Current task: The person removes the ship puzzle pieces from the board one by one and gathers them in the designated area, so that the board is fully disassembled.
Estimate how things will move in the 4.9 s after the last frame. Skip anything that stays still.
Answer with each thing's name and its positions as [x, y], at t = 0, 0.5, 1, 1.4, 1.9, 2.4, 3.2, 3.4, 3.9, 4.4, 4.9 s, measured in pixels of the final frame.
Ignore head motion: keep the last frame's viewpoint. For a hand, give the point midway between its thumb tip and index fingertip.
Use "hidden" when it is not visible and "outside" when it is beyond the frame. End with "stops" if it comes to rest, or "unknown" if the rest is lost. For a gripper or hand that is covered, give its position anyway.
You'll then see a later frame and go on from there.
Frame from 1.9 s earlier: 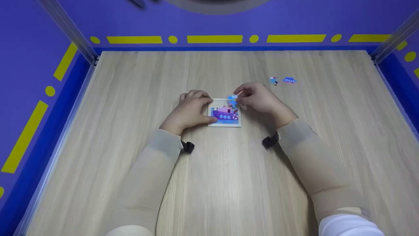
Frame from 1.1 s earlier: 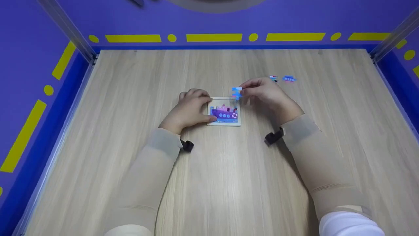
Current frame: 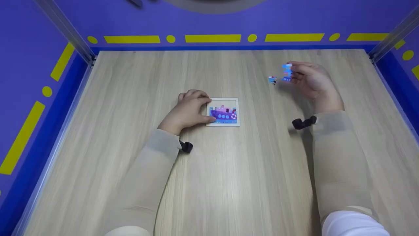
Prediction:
light blue sky puzzle piece: [287, 69] [304, 71] [302, 75] [303, 79] stops
right hand: [290, 69] [306, 70] [306, 76] [306, 79] [308, 80] [310, 79] [272, 74] [262, 77] [241, 91] [226, 102] [221, 110]

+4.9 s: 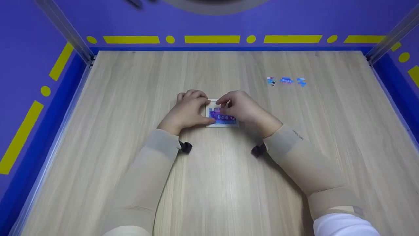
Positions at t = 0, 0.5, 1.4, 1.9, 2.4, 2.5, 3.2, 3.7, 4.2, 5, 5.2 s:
purple and blue ship bow puzzle piece: [214, 112] [214, 113] [215, 113] [215, 113] [215, 113] [215, 113] [215, 112] [217, 107] [225, 104] [258, 98] [266, 94]
right hand: [221, 110] [220, 115] [220, 116] [221, 116] [221, 114] [221, 114] [220, 113] [224, 108] [232, 104] [265, 99] [271, 96]

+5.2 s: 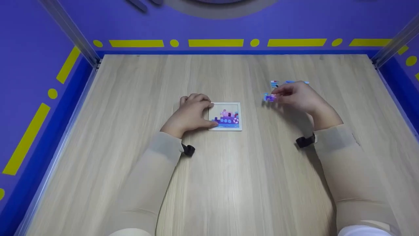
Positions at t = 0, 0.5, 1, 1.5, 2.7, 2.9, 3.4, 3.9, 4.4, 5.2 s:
purple and blue ship bow puzzle piece: [269, 98] [276, 99] stops
right hand: [275, 99] [282, 100] [284, 98] [283, 98] [283, 97] [282, 96] [269, 91] [248, 89] [235, 99] [228, 111]

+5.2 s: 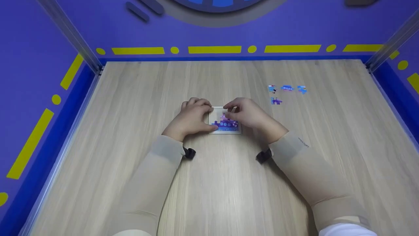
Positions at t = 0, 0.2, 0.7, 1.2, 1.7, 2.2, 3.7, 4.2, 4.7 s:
pink ship cabin puzzle piece: [225, 120] [225, 120] [224, 120] [224, 120] [224, 118] [224, 118] [227, 111] [246, 103] [271, 92]
right hand: [227, 114] [226, 118] [227, 121] [227, 122] [227, 121] [227, 119] [230, 110] [248, 102] [273, 93]

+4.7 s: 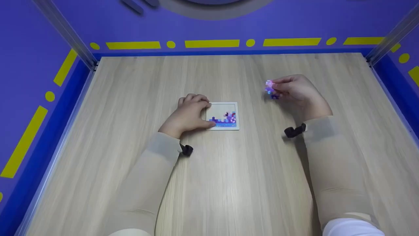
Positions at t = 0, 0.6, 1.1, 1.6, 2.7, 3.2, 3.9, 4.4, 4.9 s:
pink ship cabin puzzle piece: [270, 87] [286, 85] [290, 89] [289, 93] [289, 95] [289, 95] hidden hidden [289, 96]
right hand: [272, 88] [289, 85] [293, 89] [291, 94] [293, 97] [292, 96] [267, 87] [252, 95] [240, 107]

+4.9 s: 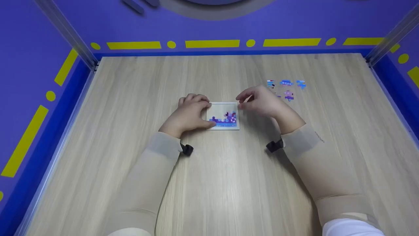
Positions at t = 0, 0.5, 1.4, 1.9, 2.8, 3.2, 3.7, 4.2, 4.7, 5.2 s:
pink and purple ship stern puzzle piece: [231, 115] [231, 115] [230, 116] [231, 115] [230, 114] [232, 109] [240, 98] [271, 93] [297, 85] [300, 86]
right hand: [240, 107] [232, 116] [232, 119] [232, 118] [232, 116] [232, 113] [244, 101] [273, 93] [302, 86] [305, 87]

